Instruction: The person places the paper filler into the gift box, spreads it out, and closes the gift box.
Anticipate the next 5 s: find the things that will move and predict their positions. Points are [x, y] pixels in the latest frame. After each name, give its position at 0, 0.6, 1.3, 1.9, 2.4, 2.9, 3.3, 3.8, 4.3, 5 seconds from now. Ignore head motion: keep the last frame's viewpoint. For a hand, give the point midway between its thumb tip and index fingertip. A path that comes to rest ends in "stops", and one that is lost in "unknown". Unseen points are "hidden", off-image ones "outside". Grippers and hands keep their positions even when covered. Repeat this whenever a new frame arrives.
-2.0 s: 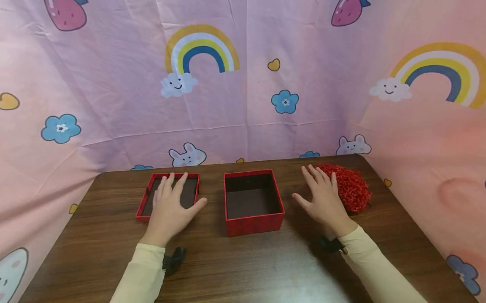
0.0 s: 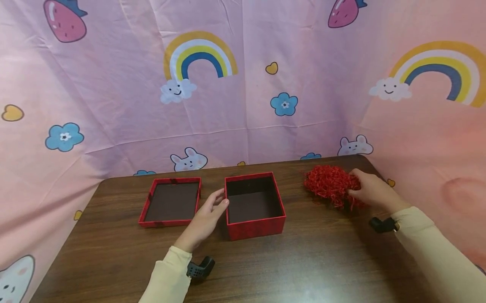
clump of red shredded paper: [336, 184] [340, 184] [341, 178] [342, 169] [342, 162] [342, 153] [341, 147] [342, 141] [345, 129] [340, 125]
right hand: [339, 185] [340, 174] [336, 160] [335, 151] [333, 145] [333, 134] [332, 128] [332, 122] [337, 106] [331, 100]

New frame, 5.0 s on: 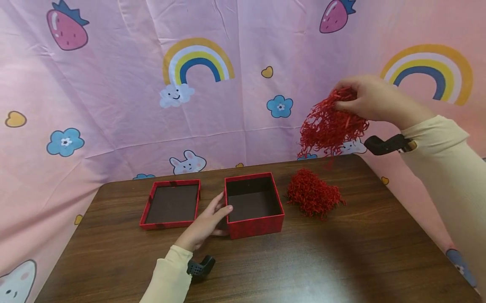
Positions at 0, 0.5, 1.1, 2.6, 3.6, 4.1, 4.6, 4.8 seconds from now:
clump of red shredded paper: [333, 125] [318, 126] [287, 133] [251, 197] [253, 201] [253, 198] [252, 204] [252, 204]
right hand: [324, 102] [309, 103] [277, 111] [237, 185] [239, 197] [238, 190] [246, 188] [256, 183]

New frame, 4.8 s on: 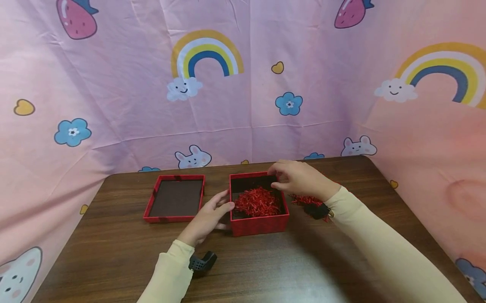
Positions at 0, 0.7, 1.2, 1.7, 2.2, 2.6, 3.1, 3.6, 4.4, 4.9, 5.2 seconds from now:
clump of red shredded paper: [310, 201] [310, 201] [316, 193] [314, 192] [313, 190] [313, 190] [314, 188] [317, 186] [322, 171] [318, 161] [310, 157]
right hand: [262, 181] [305, 179] [312, 188] [310, 196] [315, 195] [316, 195] [316, 190] [318, 183] [321, 169] [318, 159] [311, 155]

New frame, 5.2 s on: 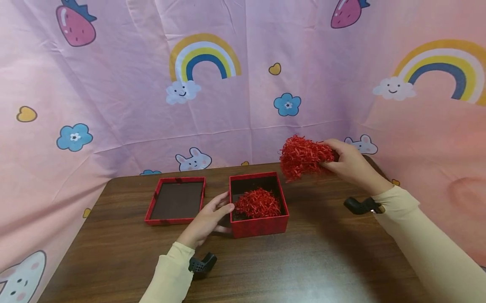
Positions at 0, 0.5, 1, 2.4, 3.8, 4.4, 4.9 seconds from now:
clump of red shredded paper: [305, 157] [283, 164] [260, 174] [250, 194] [246, 198] stops
right hand: [310, 155] [286, 159] [261, 169] [248, 190] [238, 196] [245, 211] [245, 199]

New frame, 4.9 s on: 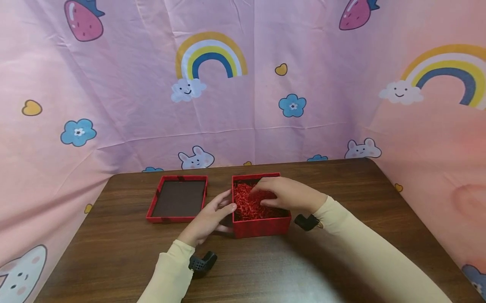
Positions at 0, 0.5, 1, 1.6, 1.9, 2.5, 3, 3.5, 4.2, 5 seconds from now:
right hand: [248, 199] [270, 180] [274, 183] [273, 186] stops

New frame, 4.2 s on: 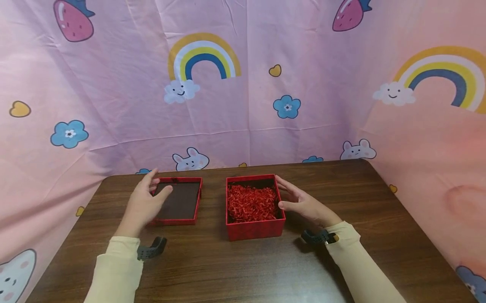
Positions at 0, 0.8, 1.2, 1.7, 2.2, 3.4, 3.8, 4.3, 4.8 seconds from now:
red gift box lid with ribbon bow: [174, 201] [174, 201] [172, 201] [176, 200] [178, 192] [246, 178] [252, 179] [260, 162] [259, 167]
left hand: [158, 176] [134, 195] [143, 199] [145, 199] [148, 191] [207, 175] [214, 177] [222, 172] [219, 175]
right hand: [268, 189] [268, 190] [268, 189] [268, 189] [268, 190] [276, 178] [277, 176] [281, 169] [276, 173]

